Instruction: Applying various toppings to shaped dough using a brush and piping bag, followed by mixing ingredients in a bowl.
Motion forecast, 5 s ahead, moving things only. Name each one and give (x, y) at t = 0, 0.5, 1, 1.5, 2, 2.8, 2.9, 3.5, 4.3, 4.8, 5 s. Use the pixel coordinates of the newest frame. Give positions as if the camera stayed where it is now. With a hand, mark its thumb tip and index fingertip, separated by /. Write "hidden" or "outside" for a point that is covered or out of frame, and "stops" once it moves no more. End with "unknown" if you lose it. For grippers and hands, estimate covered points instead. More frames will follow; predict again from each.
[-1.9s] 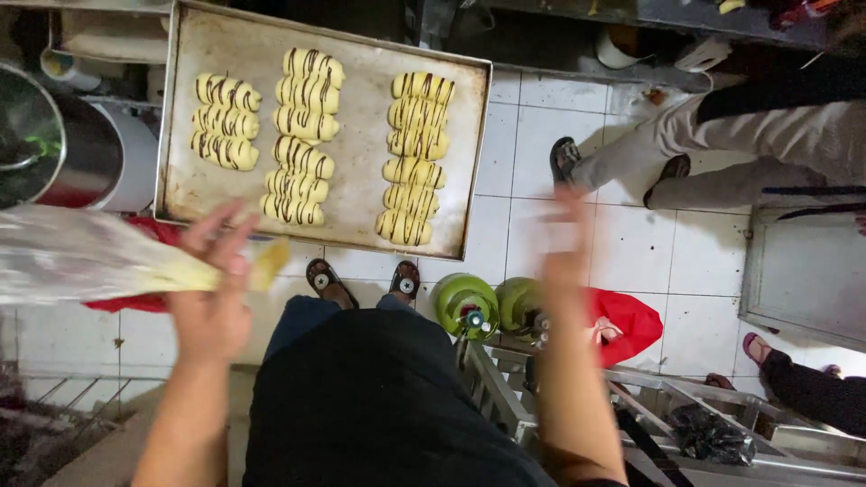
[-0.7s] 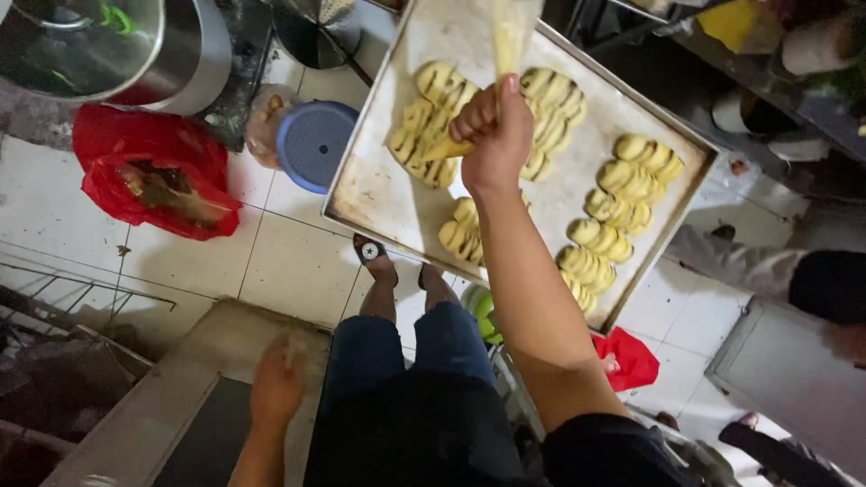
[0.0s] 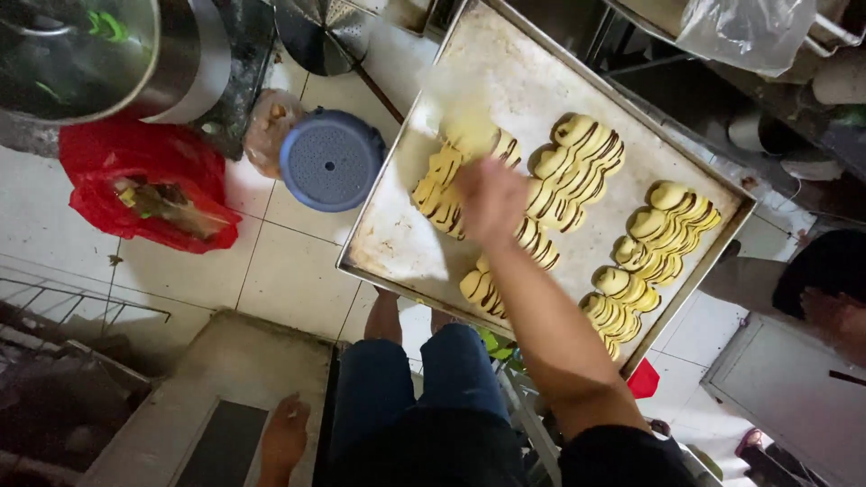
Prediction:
clear piping bag with yellow cream: (471, 135) (615, 76) (584, 113) (614, 100) outside outside outside (742, 377) outside outside outside
left hand: (300, 404)/(297, 398) (301, 396)/(294, 384) (304, 394)/(301, 381) (304, 402)/(302, 381) (299, 375)/(293, 369) (293, 364)/(288, 352) (295, 368)/(290, 355) (368, 340)/(372, 302) (556, 426)/(569, 409) outside outside
right hand: (494, 157)/(481, 193) (604, 116)/(579, 135) (600, 155)/(557, 165) (623, 126)/(582, 148) (738, 57)/(717, 91) outside outside (743, 437)/(731, 443) outside outside outside

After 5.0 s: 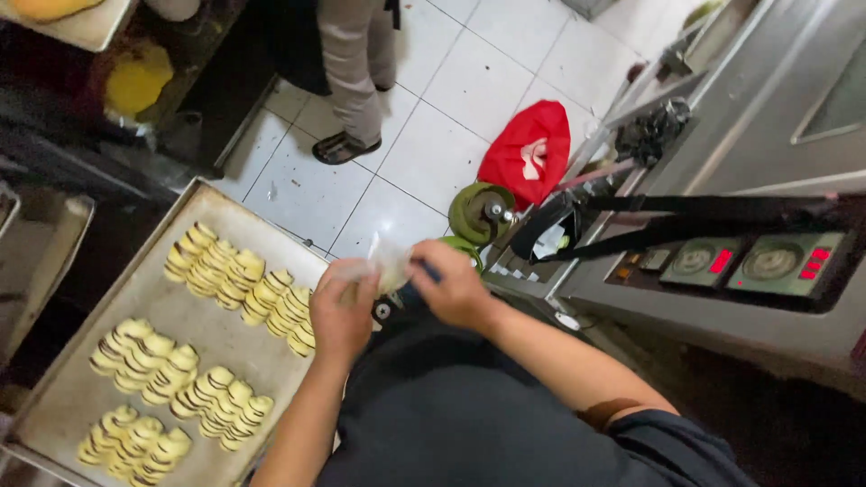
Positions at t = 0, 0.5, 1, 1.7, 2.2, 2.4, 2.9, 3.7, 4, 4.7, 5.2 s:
clear piping bag with yellow cream: (386, 268) (476, 56) outside outside outside outside outside outside outside outside outside
left hand: (380, 273)/(375, 271) (471, 57)/(460, 49) outside outside outside outside outside outside outside outside outside
right hand: (398, 275)/(401, 254) (503, 42)/(500, 50) outside outside outside outside outside outside outside outside outside

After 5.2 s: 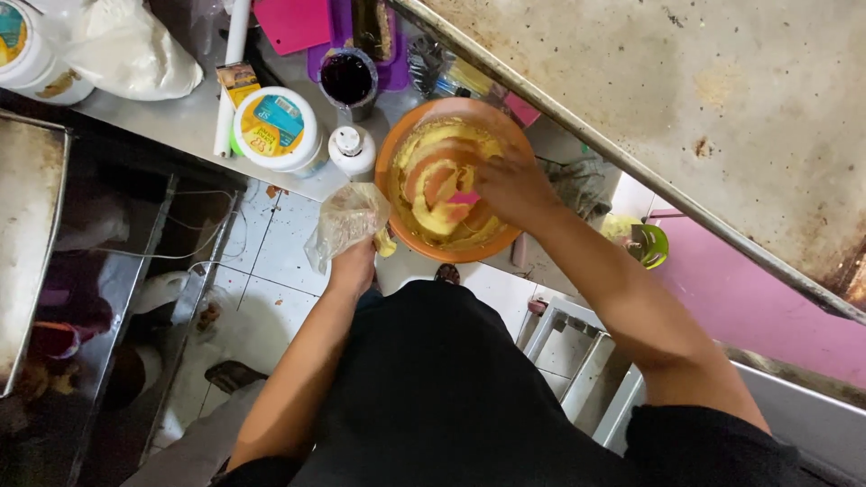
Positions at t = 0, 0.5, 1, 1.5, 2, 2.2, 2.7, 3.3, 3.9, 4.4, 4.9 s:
clear piping bag with yellow cream: (350, 223) (354, 223) (356, 224) (360, 218) (336, 231) (345, 236) (410, 209) (426, 219) (375, 230) (305, 289) (343, 283)
pink spatula: (463, 199) (491, 153) (461, 197) (445, 189) (462, 176) (491, 174) (535, 189) (468, 236) (524, 208) (444, 193) (464, 186)
left hand: (376, 227)/(387, 220) (379, 235)/(386, 214) (385, 238)/(386, 212) (396, 233)/(390, 197) (373, 248)/(360, 201) (381, 242)/(366, 193) (459, 224)/(441, 162) (475, 248)/(477, 195) (414, 228)/(424, 198) (344, 299)/(333, 256) (386, 293)/(377, 253)
right hand: (504, 146)/(509, 145) (508, 156)/(515, 158) (481, 192)/(483, 194) (460, 195)/(464, 193) (488, 177)/(480, 172) (520, 185)/(509, 173) (556, 216)/(549, 196) (475, 248)/(477, 245) (576, 241)/(567, 232) (469, 190)/(467, 191) (486, 193)/(480, 184)

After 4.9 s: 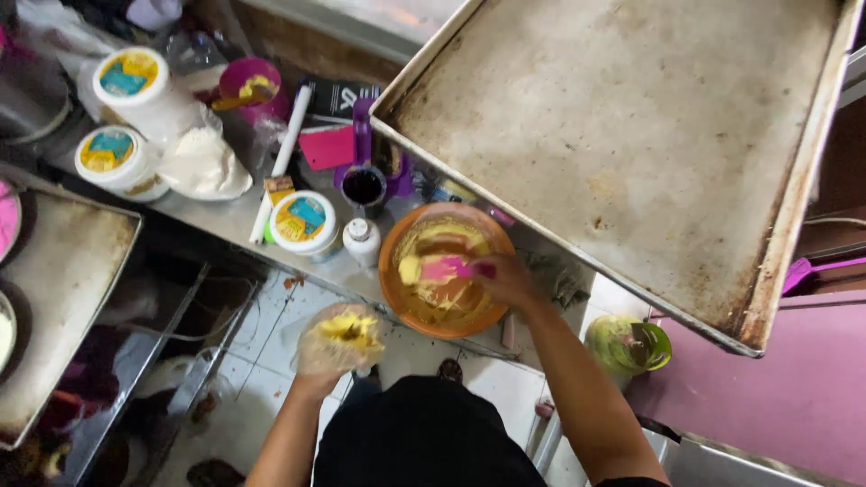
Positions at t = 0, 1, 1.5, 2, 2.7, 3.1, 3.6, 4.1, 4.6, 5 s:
clear piping bag with yellow cream: (340, 341) (386, 304) (391, 313) (430, 278) (422, 263) (447, 279) (488, 281) (447, 246) (488, 247) (475, 237)
pink spatula: (453, 269) (457, 298) (470, 299) (480, 300) stops
left hand: (376, 352)/(371, 316) (427, 320)/(422, 287) (421, 346)/(415, 284) (391, 289)/(414, 282) (428, 274)/(430, 254) (416, 258)/(430, 250) (487, 279)/(502, 248) (425, 208)/(444, 228) (475, 210)/(448, 195) (366, 372)/(369, 358)
right hand: (471, 275)/(467, 268) (506, 322)/(496, 306) (460, 301)/(450, 291) (487, 293)/(485, 284) (484, 273)/(474, 273) (462, 281)/(471, 281) (447, 308)/(470, 257) (452, 259)/(436, 259) (479, 248)/(471, 261) (492, 198)/(490, 212)

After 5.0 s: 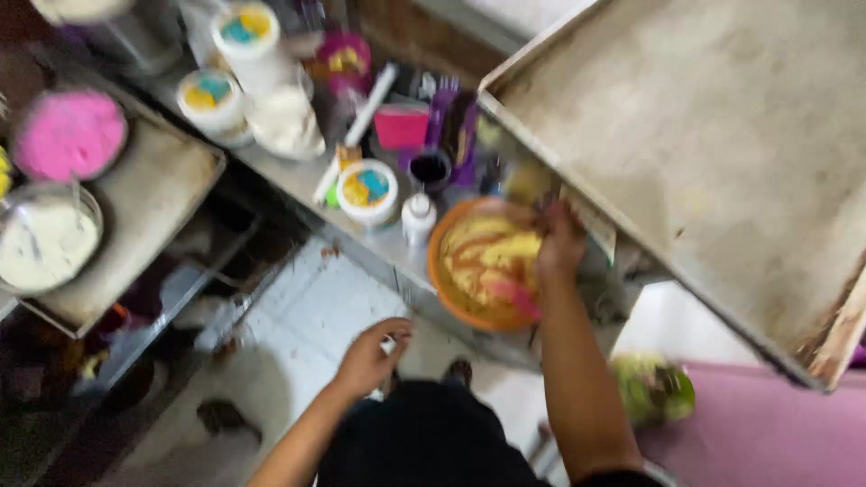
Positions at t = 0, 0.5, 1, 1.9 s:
clear piping bag with yellow cream: (534, 237) (527, 221) (520, 232) (243, 486)
left hand: (409, 341)/(413, 329) (320, 405)/(323, 401) (356, 464)/(353, 453) outside
right hand: (560, 202)/(554, 215) (541, 197)/(525, 233) (529, 206)/(517, 241) outside

